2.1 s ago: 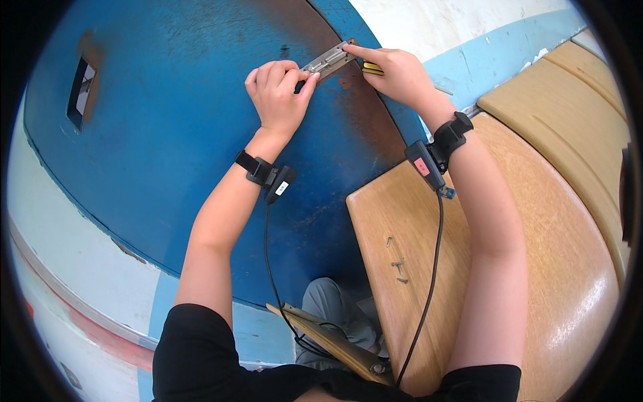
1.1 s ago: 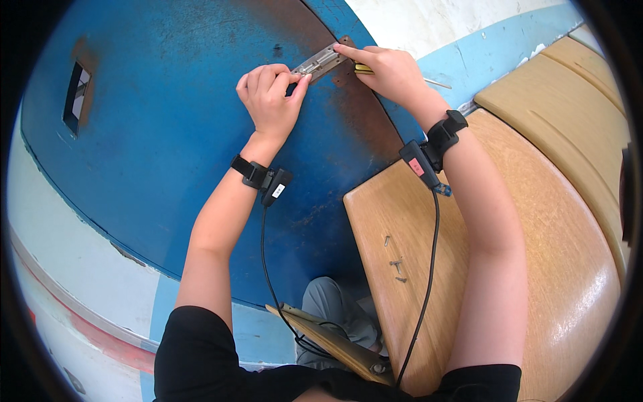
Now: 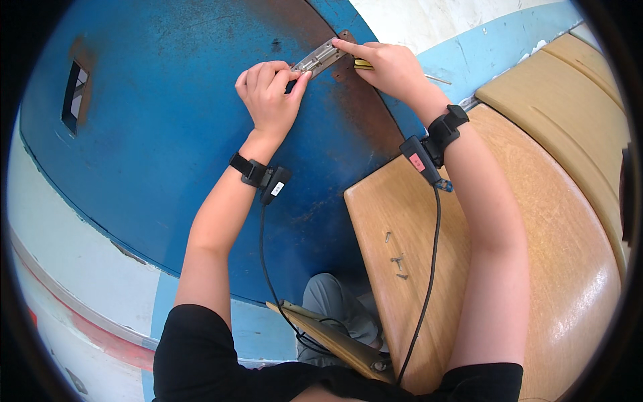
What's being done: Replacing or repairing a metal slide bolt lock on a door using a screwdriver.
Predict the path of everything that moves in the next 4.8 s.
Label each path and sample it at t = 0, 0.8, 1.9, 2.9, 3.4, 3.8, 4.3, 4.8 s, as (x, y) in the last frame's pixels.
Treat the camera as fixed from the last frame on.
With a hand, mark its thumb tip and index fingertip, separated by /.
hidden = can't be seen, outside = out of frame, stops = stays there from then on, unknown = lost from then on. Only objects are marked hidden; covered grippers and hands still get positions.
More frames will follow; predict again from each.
yellow and black screwdriver: (383, 68) (383, 68) (381, 65) (378, 54) (377, 56) (378, 56) (380, 63) (381, 66)
right hand: (359, 65)/(333, 43) (361, 63)/(332, 41) (354, 57)/(338, 43) (354, 48)/(344, 38) (353, 51)/(343, 40) (354, 51)/(343, 40) (353, 55)/(339, 43) (353, 61)/(340, 47)

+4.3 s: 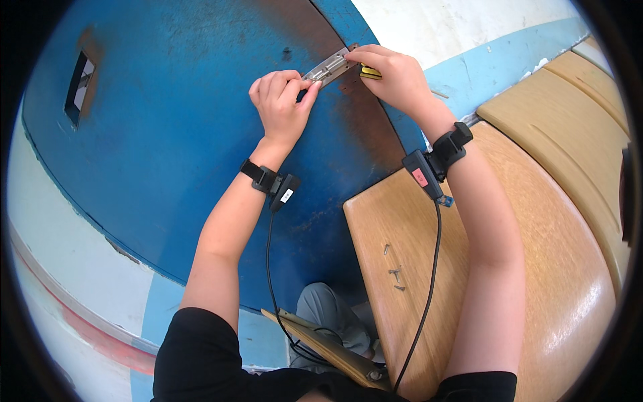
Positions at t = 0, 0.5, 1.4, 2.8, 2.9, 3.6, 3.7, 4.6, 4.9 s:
yellow and black screwdriver: (387, 77) (388, 80) (391, 81) (388, 82) (389, 83) (385, 78) (385, 79) (381, 66) (381, 66)

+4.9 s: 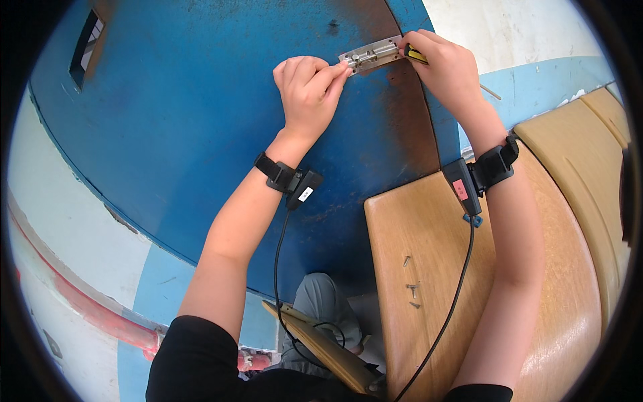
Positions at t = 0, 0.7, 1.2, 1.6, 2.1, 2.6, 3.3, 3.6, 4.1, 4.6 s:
left hand: (347, 71)/(343, 67) (346, 72)/(344, 67) (345, 71)/(345, 68) (344, 73)/(341, 73) (345, 72)/(340, 73) (345, 72)/(342, 73) (345, 73)/(342, 73) (345, 72)/(342, 71) (345, 70)/(359, 53) (348, 74)/(370, 60)

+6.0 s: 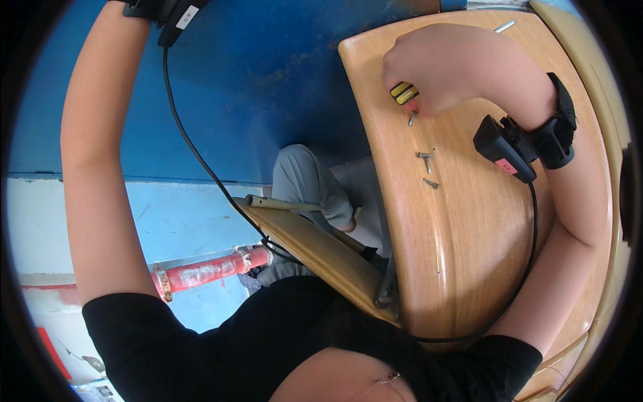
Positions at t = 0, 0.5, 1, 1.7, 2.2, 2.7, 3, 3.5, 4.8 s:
yellow and black screwdriver: (427, 75) (428, 74) (460, 15) hidden hidden hidden hidden hidden hidden
small metal screw: (412, 119) (417, 114) (423, 69) hidden hidden hidden hidden hidden hidden
right hand: (423, 104)/(405, 89) (417, 104)/(404, 83) (440, 81)/(433, 60) unknown

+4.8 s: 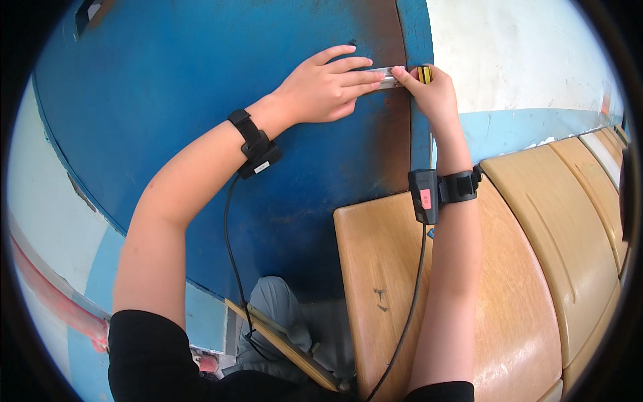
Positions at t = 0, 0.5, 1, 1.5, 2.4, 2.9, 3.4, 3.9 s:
yellow and black screwdriver: (427, 88) (429, 86) (551, 109) (481, 95) (462, 94) (462, 95) (462, 96) hidden
right hand: (392, 69)/(410, 83) (397, 63)/(409, 79) (530, 63)/(535, 91) (489, 107)/(492, 92) (485, 110)/(478, 100) stops

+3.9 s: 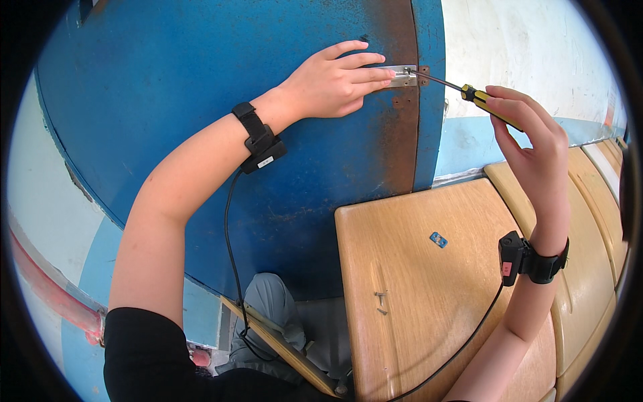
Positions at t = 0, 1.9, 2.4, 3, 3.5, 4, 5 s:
yellow and black screwdriver: hidden (474, 98) (474, 96) (476, 98) (505, 103) (508, 104) (475, 111)

